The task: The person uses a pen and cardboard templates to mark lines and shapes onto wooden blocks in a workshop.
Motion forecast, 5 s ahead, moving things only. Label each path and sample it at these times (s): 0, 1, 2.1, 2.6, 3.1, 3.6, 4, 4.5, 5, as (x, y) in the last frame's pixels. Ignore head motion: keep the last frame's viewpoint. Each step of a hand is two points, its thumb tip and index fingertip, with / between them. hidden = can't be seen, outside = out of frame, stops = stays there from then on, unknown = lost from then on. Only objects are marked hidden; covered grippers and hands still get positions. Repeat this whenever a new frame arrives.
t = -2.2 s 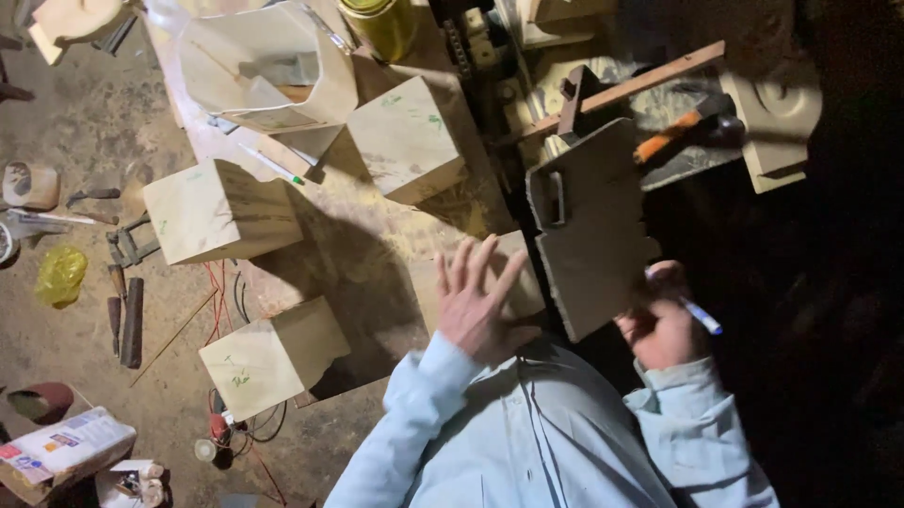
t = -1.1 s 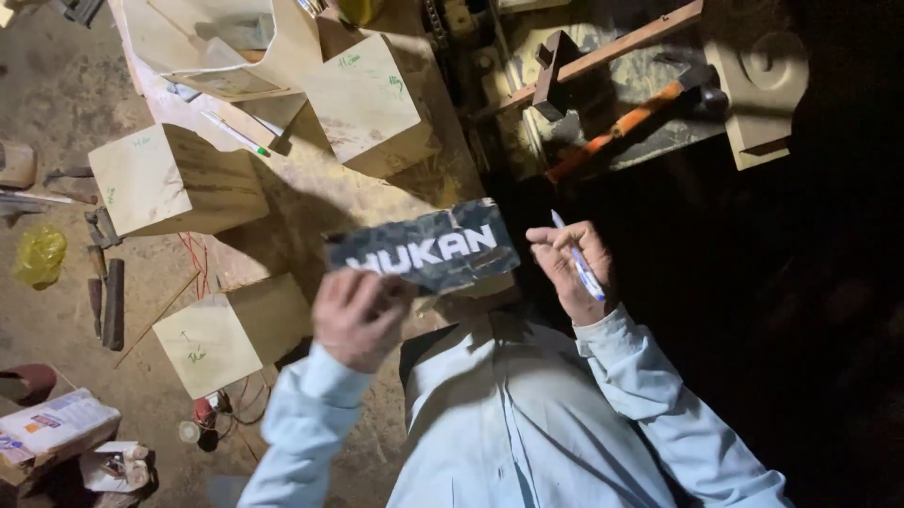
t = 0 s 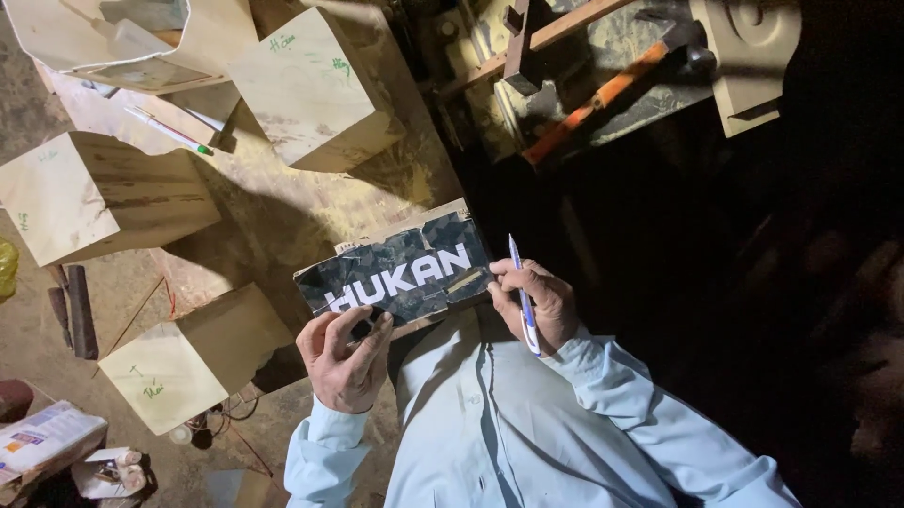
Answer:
blue and white pen: (523, 294) (520, 295) (521, 298) (523, 297) (524, 296) (522, 295) (522, 296) (528, 294) (546, 284)
left hand: (383, 329)/(393, 324) (397, 336)/(391, 330) (428, 315)/(414, 305) (429, 312)/(415, 305) (429, 310)/(413, 305) (428, 309)/(413, 306) (437, 312)/(414, 305) (443, 311)/(445, 277) (439, 312)/(445, 280)
right hand: (489, 283)/(502, 292) (490, 287)/(496, 292) (492, 287)/(497, 293) (496, 287)/(499, 293) (493, 289)/(498, 293) (490, 287)/(496, 292) (490, 288)/(496, 293) (497, 283)/(499, 288) (513, 272)/(499, 267)

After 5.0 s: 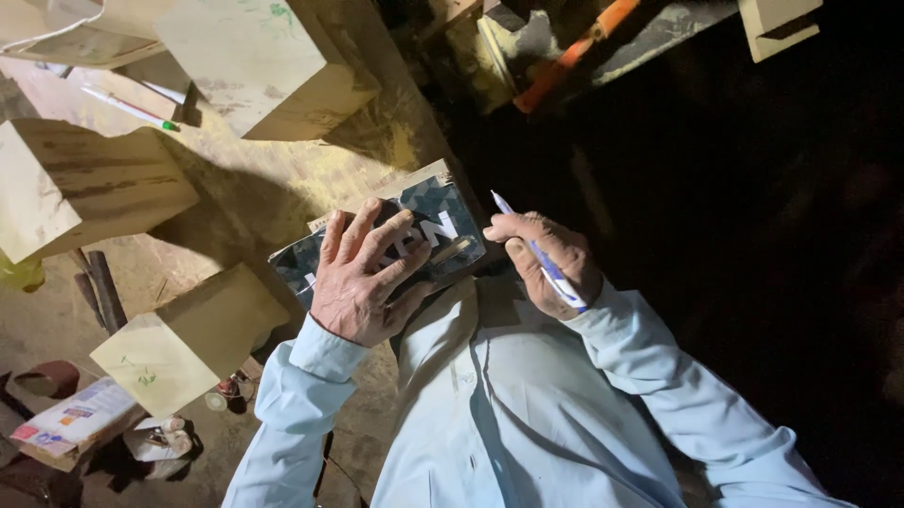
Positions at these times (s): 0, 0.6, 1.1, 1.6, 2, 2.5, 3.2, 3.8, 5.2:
blue and white pen: (540, 253) (462, 278) (458, 282) (461, 284) (494, 274) (469, 282) (472, 278) stops
right hand: (503, 242)/(487, 237) (422, 278)/(426, 268) (420, 284)/(422, 274) (422, 280)/(424, 270) (453, 262)/(455, 252) (444, 275)/(446, 264) (439, 270)/(441, 260) (452, 267)/(457, 259) (449, 264)/(451, 255)

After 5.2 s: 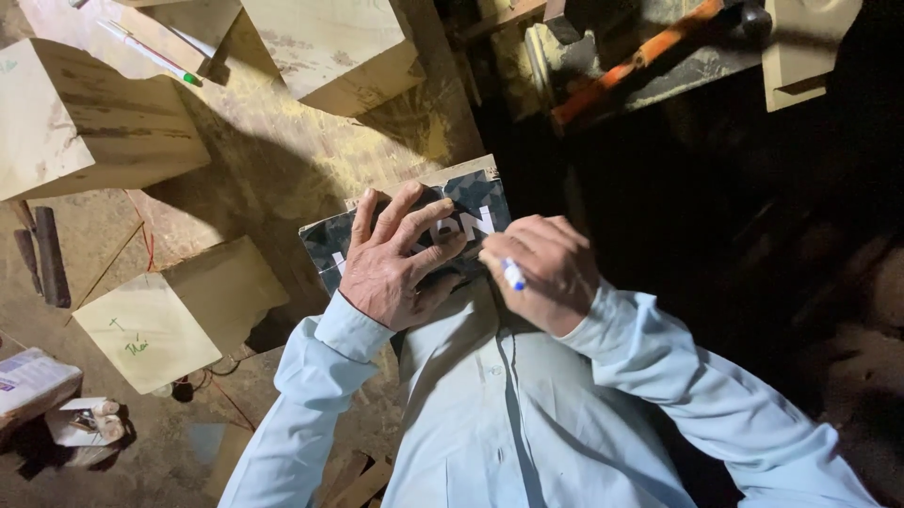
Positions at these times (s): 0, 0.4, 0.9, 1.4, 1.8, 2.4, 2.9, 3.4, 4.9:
cardboard template printed HUKAN: (407, 240) (405, 241) (405, 242) (530, 300) (785, 232) (779, 211) (682, 179) (644, 161) (399, 278)
blue and white pen: (511, 272) (516, 270) (531, 257) (672, 316) (772, 312) outside (851, 246) (803, 223) (552, 310)
carved wooden block: (427, 227) (427, 227) (427, 227) (427, 227) (427, 227) (448, 227) (373, 295) (378, 243) (422, 226)
left hand: (452, 278)/(465, 246) (454, 278)/(463, 248) (454, 285)/(466, 247) (540, 369)/(558, 326) (467, 323)/(497, 310) (458, 274)/(440, 203) (398, 367)/(297, 301) (405, 299)/(361, 230) (336, 264)/(336, 248)
right hand: (487, 258)/(489, 249) (496, 256)/(500, 252) (491, 245)/(483, 249) (619, 297)/(597, 262) (864, 280)/(874, 247) (866, 260)/(883, 230) (772, 208)/(787, 180) (728, 192)/(741, 144) (493, 301)/(491, 290)

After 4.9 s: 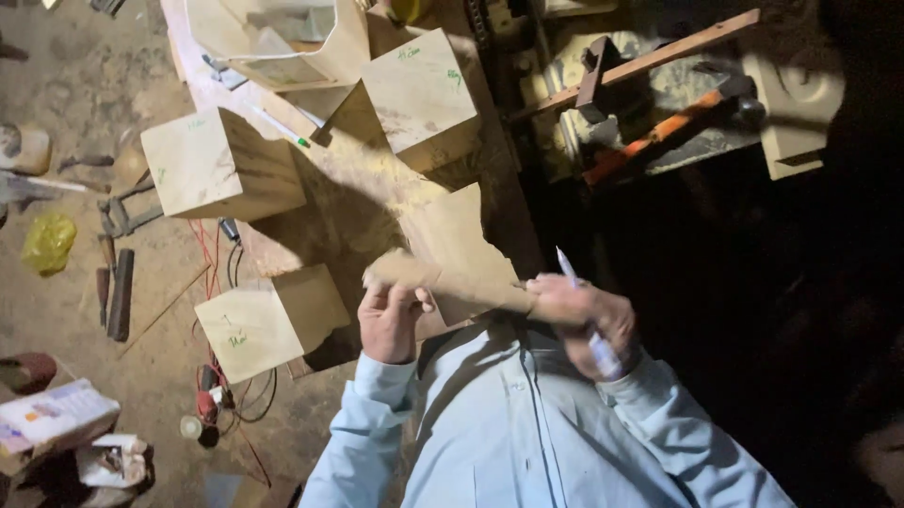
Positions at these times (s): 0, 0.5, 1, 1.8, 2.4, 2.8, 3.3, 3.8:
cardboard template printed HUKAN: (459, 285) (441, 243) (448, 241) (437, 281) (442, 278) (441, 278) (435, 268) (444, 273)
blue and white pen: (586, 310) (500, 322) (544, 297) (558, 295) stops
left hand: (406, 275)/(407, 263) (379, 231)/(395, 241) (404, 228)/(395, 248) (393, 295)/(377, 300) (401, 289)/(385, 294) (399, 302)/(380, 297) (459, 317)/(466, 307) (437, 326)/(433, 306)
right hand: (537, 304)/(535, 293) (480, 313)/(471, 307) (519, 296)/(513, 287) (517, 297)/(527, 274) (524, 290)/(529, 272) (526, 289)/(532, 271) (526, 286)/(535, 268) (523, 289)/(532, 275)

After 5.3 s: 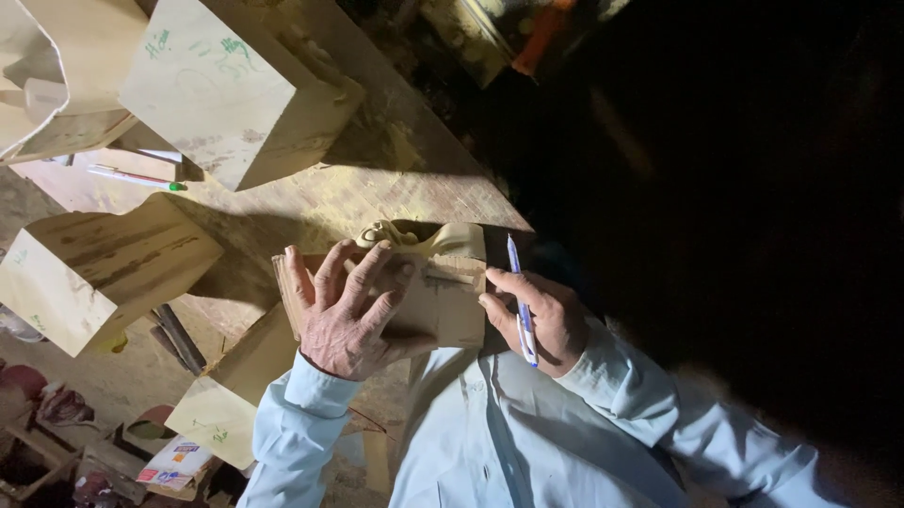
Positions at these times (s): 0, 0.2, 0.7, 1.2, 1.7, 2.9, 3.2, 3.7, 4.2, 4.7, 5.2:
blue and white pen: (521, 301) (522, 301) (522, 300) (523, 295) (521, 298) (512, 284) (511, 287) (502, 291) stops
left hand: (439, 338)/(415, 271) (438, 337)/(418, 271) (440, 341)/(417, 272) (418, 328)/(406, 275) (439, 342)/(412, 266) (436, 333)/(425, 284) (442, 340)/(440, 311) (438, 340)/(440, 315) (434, 343)/(440, 316) (430, 342)/(441, 314) (438, 347)/(450, 328)
right hand: (482, 301)/(484, 276) (484, 301)/(487, 274) (482, 300)/(485, 274) (481, 295)/(488, 275) (483, 293)/(488, 275) (488, 289)/(475, 259) stops

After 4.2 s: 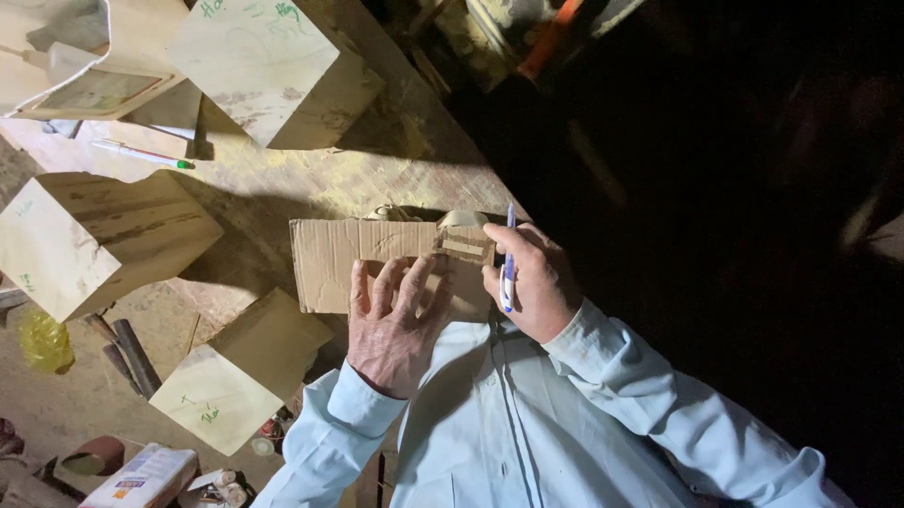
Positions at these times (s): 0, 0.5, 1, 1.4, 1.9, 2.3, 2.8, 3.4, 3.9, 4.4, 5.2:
blue and white pen: (508, 258) (506, 258) (508, 257) (519, 261) (521, 225) (526, 233) (498, 269) (468, 262) (472, 261) (490, 274) (482, 279)
left hand: (444, 311)/(453, 281) (439, 313)/(453, 281) (446, 318)/(461, 295) (471, 322)/(478, 294) (471, 318)/(479, 285) (483, 315)/(473, 296) (479, 323)/(471, 301) (471, 325)/(468, 302) stops
right hand: (490, 267)/(487, 229) (487, 268)/(483, 230) (490, 269)/(487, 231) (490, 272)/(489, 231) (491, 273)/(486, 223) (497, 257)/(488, 222) (455, 259)/(445, 249) (437, 256)/(434, 250) (438, 259)/(442, 257) (478, 264)/(474, 266) (488, 262)/(473, 263)

